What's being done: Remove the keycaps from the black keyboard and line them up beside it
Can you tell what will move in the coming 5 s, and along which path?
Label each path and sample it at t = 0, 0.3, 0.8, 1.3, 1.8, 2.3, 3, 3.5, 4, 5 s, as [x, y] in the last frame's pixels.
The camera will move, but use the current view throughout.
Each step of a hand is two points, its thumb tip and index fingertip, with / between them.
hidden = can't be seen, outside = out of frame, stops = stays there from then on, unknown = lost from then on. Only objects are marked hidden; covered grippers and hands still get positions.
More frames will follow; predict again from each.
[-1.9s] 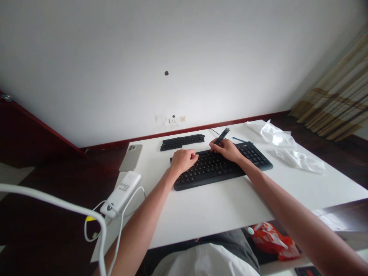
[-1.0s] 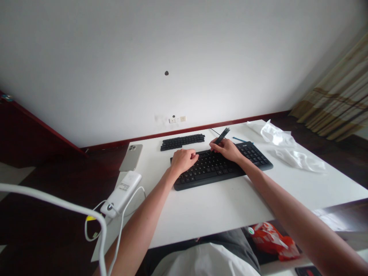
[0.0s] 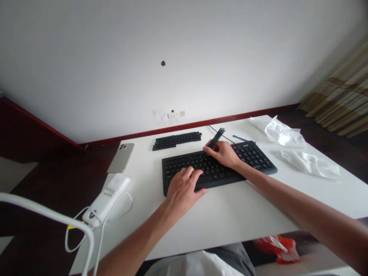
black pen-shaped keycap tool: [216, 139] [217, 141] [216, 150] [216, 148] [215, 150] [215, 156] [218, 157] [210, 159] [210, 155] [210, 161]
right hand: [203, 147]/[205, 151] [204, 151]/[205, 153] [203, 162]/[204, 164] [203, 162]/[204, 164] [203, 164]/[203, 165] [202, 168]/[201, 169] [207, 170]/[203, 170] [201, 169]/[198, 169] [201, 168]/[202, 169] [202, 171]/[203, 172]

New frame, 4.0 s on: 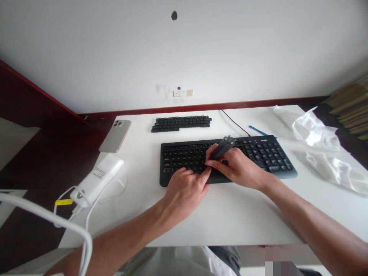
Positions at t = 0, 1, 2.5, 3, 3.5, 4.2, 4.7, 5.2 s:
black pen-shaped keycap tool: [221, 149] [220, 156] [239, 134] [241, 129] stops
black keycap: hidden hidden [208, 168] [205, 168] [186, 139] [182, 131] stops
left hand: [206, 185]/[210, 171] [206, 185]/[209, 172] [206, 178]/[210, 163] [203, 171]/[206, 167] [186, 140]/[185, 138] [183, 133]/[183, 128] stops
right hand: [207, 163]/[207, 163] [207, 166]/[208, 167] [220, 145]/[218, 146] [223, 139]/[220, 142] [227, 135]/[223, 139] stops

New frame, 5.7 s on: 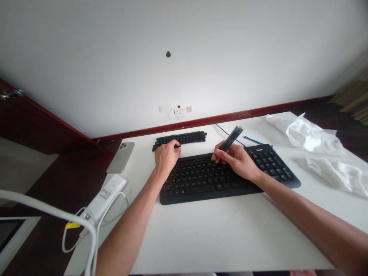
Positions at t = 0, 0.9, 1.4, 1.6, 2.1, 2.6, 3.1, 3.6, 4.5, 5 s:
black pen-shaped keycap tool: [230, 140] [233, 139] [230, 144] [226, 147] [222, 151] [220, 151] [220, 152] [221, 160] [229, 159] [229, 146]
left hand: [178, 147]/[179, 146] [210, 182]/[205, 174] [216, 197]/[211, 179] [217, 199]/[212, 180] [217, 199]/[212, 180] [218, 200]/[211, 179] [217, 200]/[212, 179] [214, 199]/[216, 187] [214, 199]/[215, 182] [213, 190]/[211, 176]
right hand: [215, 149]/[215, 154] [217, 150]/[217, 153] [214, 161]/[215, 159] [211, 164]/[213, 163] [210, 169]/[210, 167] [209, 170]/[209, 168] [209, 173]/[209, 169] [211, 178]/[210, 176] [218, 179]/[215, 175] [213, 160]/[213, 159]

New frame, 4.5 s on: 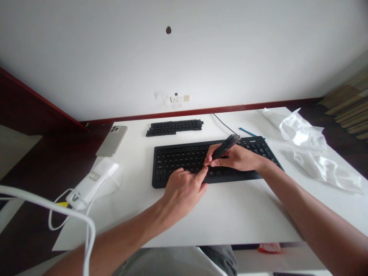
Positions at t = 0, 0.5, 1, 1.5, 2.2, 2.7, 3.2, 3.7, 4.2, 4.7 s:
black pen-shaped keycap tool: [224, 147] [226, 134] [225, 134] [225, 133] [223, 133] [223, 133] [223, 133] [223, 134] [224, 133] [228, 129]
black keycap: hidden [203, 168] [202, 167] [175, 134] [180, 135] stops
left hand: [205, 184]/[207, 169] [205, 176]/[204, 163] [201, 170]/[201, 166] [175, 136]/[173, 134] [180, 136]/[179, 132] [179, 135]/[179, 134] [177, 134]/[177, 133] [176, 134]/[176, 131] [178, 135]/[176, 130] [210, 166]/[202, 158]
right hand: [211, 166]/[208, 162] [208, 148]/[208, 147] [207, 149]/[208, 148] [207, 146]/[208, 148] [207, 146]/[207, 148] [207, 146]/[207, 148] [207, 146]/[207, 148] [207, 146]/[207, 148] [207, 146]/[208, 147] [215, 140]/[210, 146]

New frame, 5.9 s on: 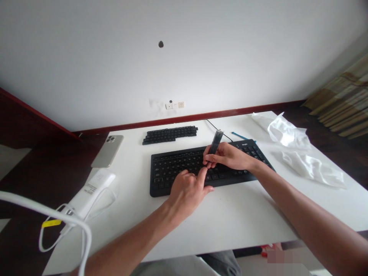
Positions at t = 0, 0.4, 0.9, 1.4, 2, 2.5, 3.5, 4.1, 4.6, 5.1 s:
black pen-shaped keycap tool: [215, 143] [215, 147] [217, 157] [224, 152] [224, 136] stops
black keycap: hidden hidden hidden hidden [203, 169] [202, 171] [179, 147] [181, 140] [177, 140] [176, 140]
left hand: [212, 191]/[206, 170] [209, 191]/[210, 174] [209, 192]/[208, 174] [210, 192]/[208, 172] [203, 174]/[201, 164] [202, 174]/[203, 170] [182, 148]/[182, 149] [182, 143]/[182, 143] [178, 141]/[179, 141] [177, 140]/[178, 140]
right hand: [205, 160]/[205, 163] [205, 164]/[204, 165] [207, 174]/[204, 171] [213, 168]/[209, 169] [209, 145]/[206, 149] stops

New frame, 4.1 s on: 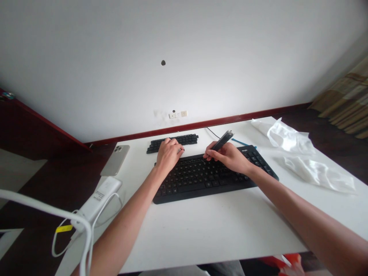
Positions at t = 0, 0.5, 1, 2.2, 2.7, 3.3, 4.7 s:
black pen-shaped keycap tool: [221, 143] [220, 143] [221, 143] [225, 139] [220, 146] [217, 152] [223, 143]
left hand: [183, 150]/[183, 150] [180, 149]/[180, 148] [178, 148]/[179, 148] [214, 179]/[208, 169] [218, 195]/[211, 178] [216, 196]/[218, 183] [211, 182]/[211, 173]
right hand: [207, 151]/[206, 155] [206, 150]/[206, 154] [206, 151]/[206, 155] [212, 149]/[211, 154] [211, 161]/[210, 165] [210, 170]/[208, 170] [211, 154]/[209, 156]

